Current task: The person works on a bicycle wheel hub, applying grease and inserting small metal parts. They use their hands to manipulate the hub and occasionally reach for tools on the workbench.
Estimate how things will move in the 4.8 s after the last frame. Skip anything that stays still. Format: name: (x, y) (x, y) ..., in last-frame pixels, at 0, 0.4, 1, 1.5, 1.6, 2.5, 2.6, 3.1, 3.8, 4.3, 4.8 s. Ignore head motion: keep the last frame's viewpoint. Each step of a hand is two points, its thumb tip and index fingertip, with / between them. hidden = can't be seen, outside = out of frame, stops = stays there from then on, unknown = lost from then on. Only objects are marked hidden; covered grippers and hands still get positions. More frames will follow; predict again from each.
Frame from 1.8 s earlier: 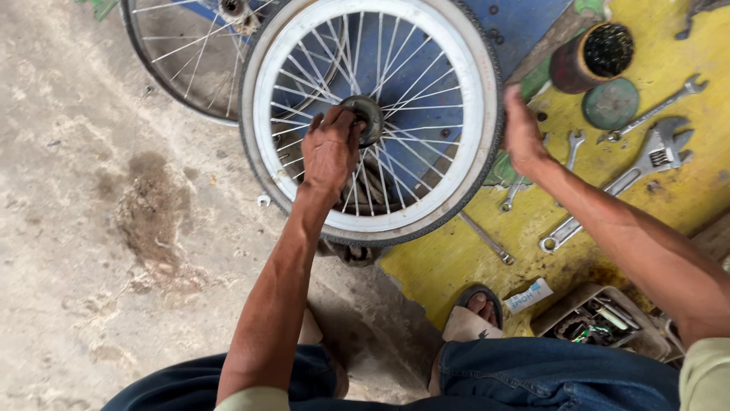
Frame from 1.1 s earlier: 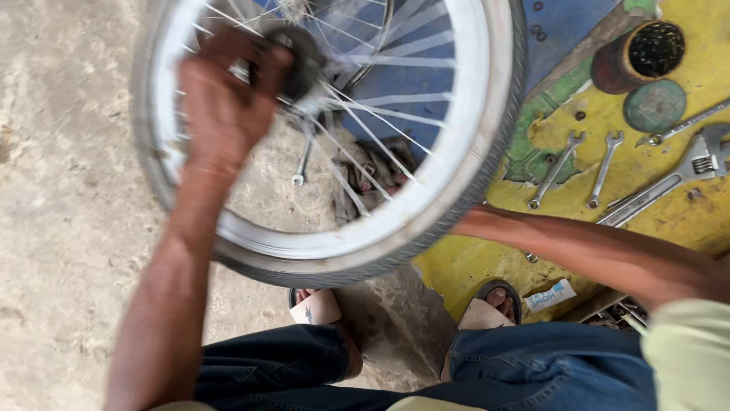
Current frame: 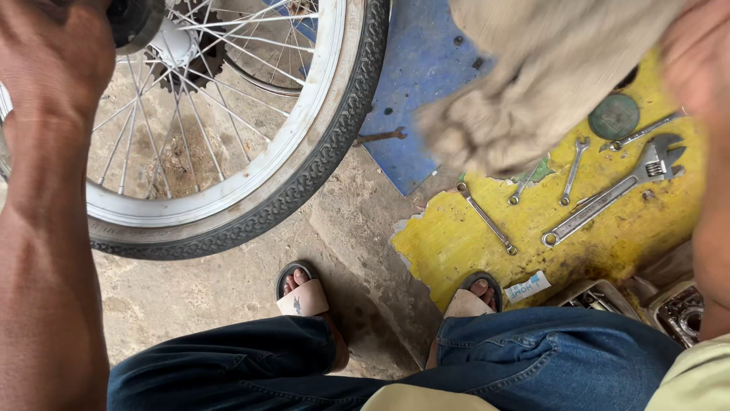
white-rimmed bicycle wheel with tire: (177, 57) (177, 58) (216, 91) (223, 99) (242, 99) (366, 118) (366, 117) (373, 111) (378, 112) stops
dirty gray-brown rag: (536, 80) (346, 225) (269, 255) stops
small dark metal nut: hidden hidden hidden hidden hidden (476, 110) (451, 115) (411, 119) (395, 137) stops
left hand: outside outside (160, 64)/(157, 64) (196, 90)/(196, 88) (221, 95)/(222, 92) (359, 111)/(357, 113) (364, 110)/(360, 111) (384, 144)/(362, 102) (397, 152)/(378, 112) stops
right hand: (640, 12)/(633, 37) (351, 207)/(336, 212) (407, 96)/(401, 92) (415, 60)/(420, 66) (451, 46)/(454, 61) (460, 105)/(454, 97) (426, 111)/(423, 111) (398, 114)/(398, 109) (401, 140)/(393, 133) (399, 139)/(398, 131) (399, 133)/(395, 130)

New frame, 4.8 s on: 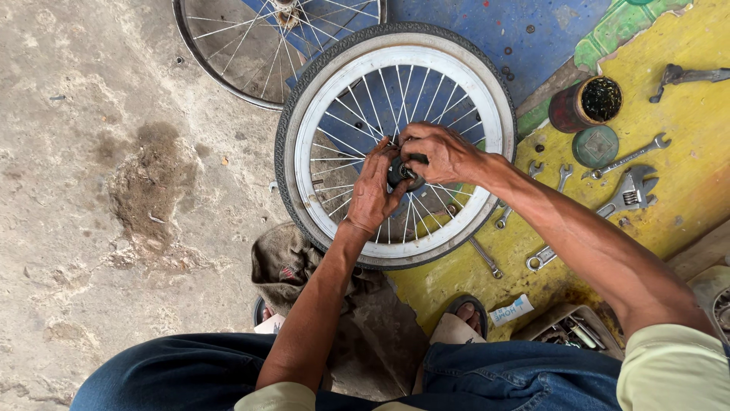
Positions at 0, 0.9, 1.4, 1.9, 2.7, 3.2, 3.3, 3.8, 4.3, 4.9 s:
white-rimmed bicycle wheel with tire: (396, 148) (395, 149) (393, 150) (389, 151) (376, 152) (373, 149) (369, 146) (368, 132) (359, 131) (366, 131)
left hand: (412, 183)/(399, 149) (395, 189)/(393, 154) (390, 189)/(390, 156) (384, 190)/(381, 154) (366, 186)/(359, 155) (362, 181)/(350, 145) (359, 183)/(345, 141) (337, 156)/(336, 146) (317, 148)/(321, 143) (327, 150)/(326, 144)
right hand: (413, 164)/(410, 162) (421, 207)/(406, 176) (428, 202)/(414, 178) (428, 194)/(409, 164) (401, 215)/(397, 193) (613, 148)/(601, 160) (632, 185)/(619, 192) (600, 361)/(591, 358) (601, 388)/(613, 383) (627, 377)/(651, 369)

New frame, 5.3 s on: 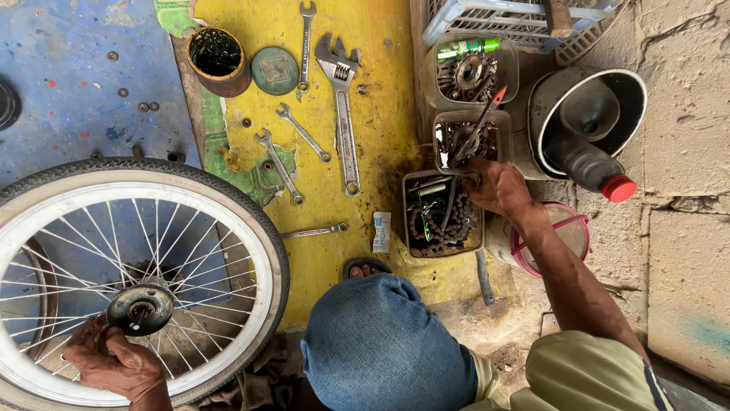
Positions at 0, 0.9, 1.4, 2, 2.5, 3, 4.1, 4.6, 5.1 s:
white-rimmed bicycle wheel with tire: (121, 285) (122, 284) (120, 283) (121, 284) (122, 283) (120, 284) (120, 284) (119, 284) (146, 280)
left hand: (106, 341)/(105, 336) (106, 339)/(102, 341) (107, 334)/(99, 337) (114, 331)/(104, 336) (111, 331)/(106, 332) (112, 328)/(107, 329) (110, 324)/(102, 328) (114, 328)/(102, 331) (139, 320)/(115, 313)
right hand: (474, 183)/(470, 174) (412, 244)/(422, 199) (440, 238)/(452, 208) (413, 213)/(417, 190) (411, 197)/(416, 175) (412, 214)/(416, 211) (411, 211)/(410, 195) (413, 211)/(416, 203) (413, 196)/(421, 196)

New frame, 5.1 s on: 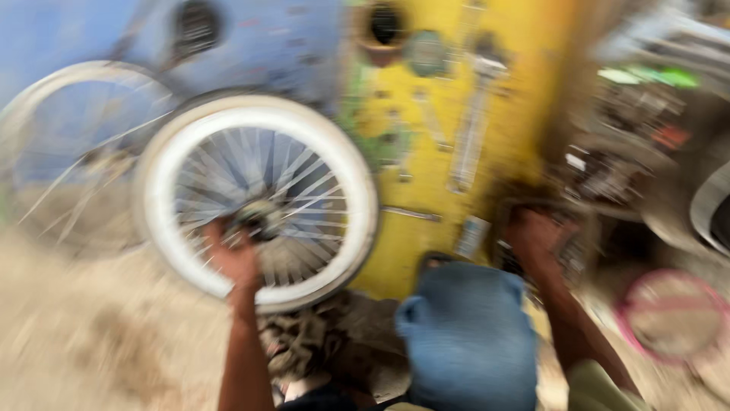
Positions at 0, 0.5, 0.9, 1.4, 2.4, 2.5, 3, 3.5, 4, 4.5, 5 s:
white-rimmed bicycle wheel with tire: (257, 201) (246, 201) (239, 204) (231, 207) (245, 206) (244, 207) (235, 212) (217, 227) (207, 229) stops
left hand: (242, 231)/(228, 217) (228, 234)/(221, 221) (227, 234)/(210, 222) (221, 237)/(212, 222) (231, 237)/(223, 220) (231, 237)/(223, 220) (241, 250)/(219, 228) (233, 259)/(207, 239) stops
right hand: (508, 215)/(516, 218) (498, 213)/(513, 201) (491, 210)/(505, 197) (500, 212)/(511, 196) (410, 163)/(400, 169) (403, 168)/(393, 173) (315, 219)/(315, 215) (248, 247)/(249, 241) (247, 241)/(250, 234) (253, 246)/(239, 243) (257, 248)/(240, 241)

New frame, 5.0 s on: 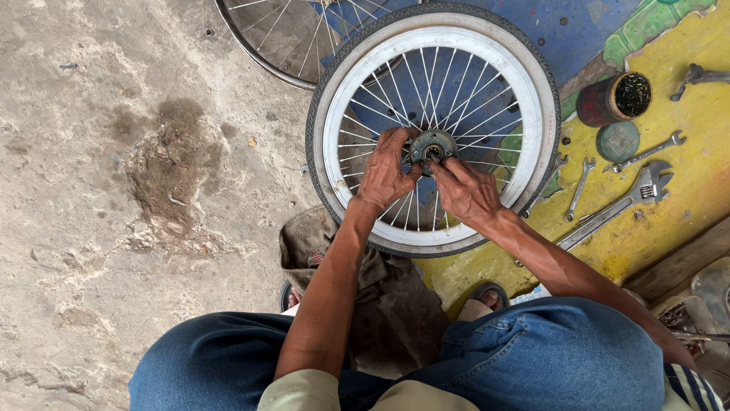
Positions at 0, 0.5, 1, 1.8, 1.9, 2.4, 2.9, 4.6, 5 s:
white-rimmed bicycle wheel with tire: (432, 131) (433, 132) (440, 133) (446, 129) (446, 128) (447, 127) stops
plastic tub of chain and spare parts: (618, 341) (618, 341) (618, 341) (618, 341) (618, 341) (624, 346) (619, 346) (606, 324) (606, 324)
left hand: (417, 169)/(417, 136) (417, 169)/(417, 136) (421, 167)/(421, 136) (423, 125)/(408, 136) (422, 125)/(405, 139) (429, 123)/(407, 138) (437, 124)/(411, 135) (438, 118)/(419, 127) (440, 113)/(420, 126)
right hand: (438, 179)/(432, 162) (447, 182)/(444, 163) (499, 183)/(501, 173) (617, 355)/(619, 352) (617, 345)/(620, 342) (583, 320)/(589, 316) (590, 324)/(600, 316) (595, 348)/(604, 348) (612, 338)/(612, 343)

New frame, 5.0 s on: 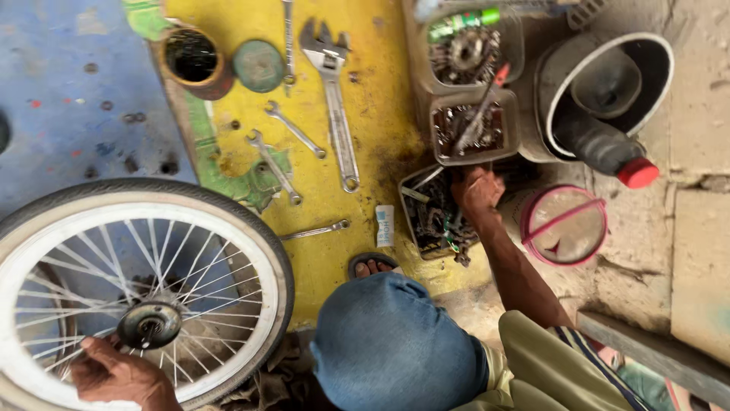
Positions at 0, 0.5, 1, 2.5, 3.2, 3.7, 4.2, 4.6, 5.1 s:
white-rimmed bicycle wheel with tire: (131, 301) (136, 316) (117, 335) (87, 392) (103, 371) (111, 355) (122, 324) (135, 321) (118, 371)
left hand: (89, 341)/(111, 344) (90, 343)/(111, 341) (73, 358)/(95, 353) (126, 401)/(81, 398) (124, 378)/(74, 379) (134, 370)/(96, 365) (137, 345)/(111, 342) (140, 343)/(119, 342) (134, 379)/(103, 378)
right hand: (462, 177)/(467, 178) (441, 163)/(468, 168) (449, 170)/(469, 174) (136, 351)/(141, 344) (101, 302)/(102, 290) (229, 186)/(220, 182) (248, 180)/(242, 169) (193, 261)/(177, 253) (147, 377)/(125, 375)

